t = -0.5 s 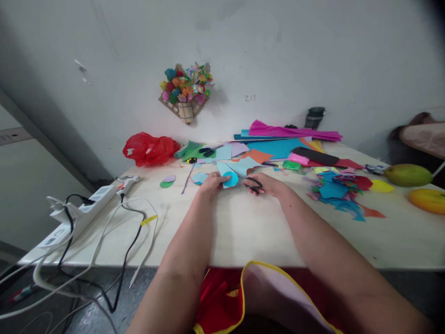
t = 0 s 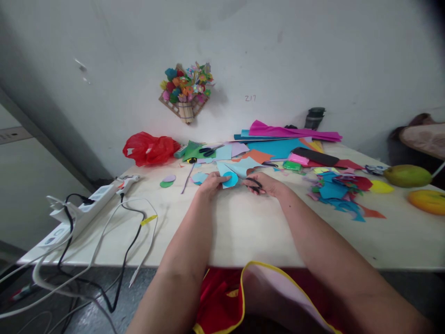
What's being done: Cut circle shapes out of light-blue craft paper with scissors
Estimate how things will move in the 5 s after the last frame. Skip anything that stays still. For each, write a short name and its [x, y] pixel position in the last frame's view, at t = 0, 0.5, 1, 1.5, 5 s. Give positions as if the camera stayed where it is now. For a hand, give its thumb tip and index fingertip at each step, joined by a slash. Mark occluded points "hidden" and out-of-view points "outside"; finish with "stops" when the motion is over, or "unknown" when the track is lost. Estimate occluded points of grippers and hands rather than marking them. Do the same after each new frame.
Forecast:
black-handled scissors: [245, 180] [245, 180] [245, 180] [247, 181] [269, 179]

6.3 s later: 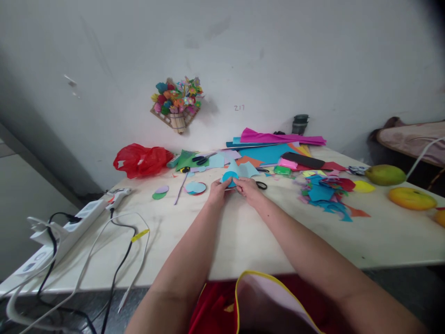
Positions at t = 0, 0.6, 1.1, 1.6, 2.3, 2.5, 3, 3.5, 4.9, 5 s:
black-handled scissors: [260, 186] [252, 186] [253, 186] [253, 185] [256, 173] [245, 179] [246, 191] [247, 189] [238, 183] [238, 183]
bright blue circle template: [230, 179] [223, 178] [218, 178] [214, 177] [210, 178] [211, 178] [215, 178] [216, 178] [221, 177] [221, 178]
light-blue craft paper sheet: [243, 171] [236, 174] [236, 175] [233, 173] [229, 173] [228, 174] [232, 175] [233, 175] stops
left hand: [235, 177]/[232, 181] [227, 175]/[223, 178] [222, 174]/[218, 177] [217, 173]/[213, 177] [212, 176]/[208, 178] [213, 175]/[210, 177] [217, 175]/[213, 177] [218, 175]/[214, 176] [224, 174]/[220, 176] [224, 174]/[220, 176]
right hand: [229, 176]/[240, 185] [255, 191]/[253, 186] [257, 191]/[254, 186] [259, 188]/[255, 184] [251, 174]/[253, 175] [236, 180]/[242, 183] [241, 197]/[249, 197] [245, 191]/[248, 196] [232, 179]/[234, 187] [232, 179]/[234, 187]

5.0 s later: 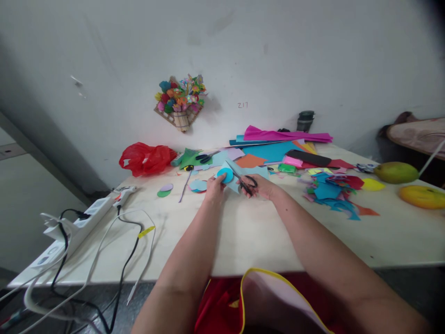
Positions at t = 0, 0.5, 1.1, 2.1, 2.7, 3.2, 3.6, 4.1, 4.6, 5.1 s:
right hand: [236, 177]/[238, 184] [235, 180]/[238, 184] [233, 182]/[241, 186] [236, 184]/[241, 186] [236, 182]/[245, 186] [236, 183]/[247, 186] [238, 183]/[248, 186] [241, 183]/[248, 186] [240, 184]/[247, 187] [239, 187]/[247, 187]

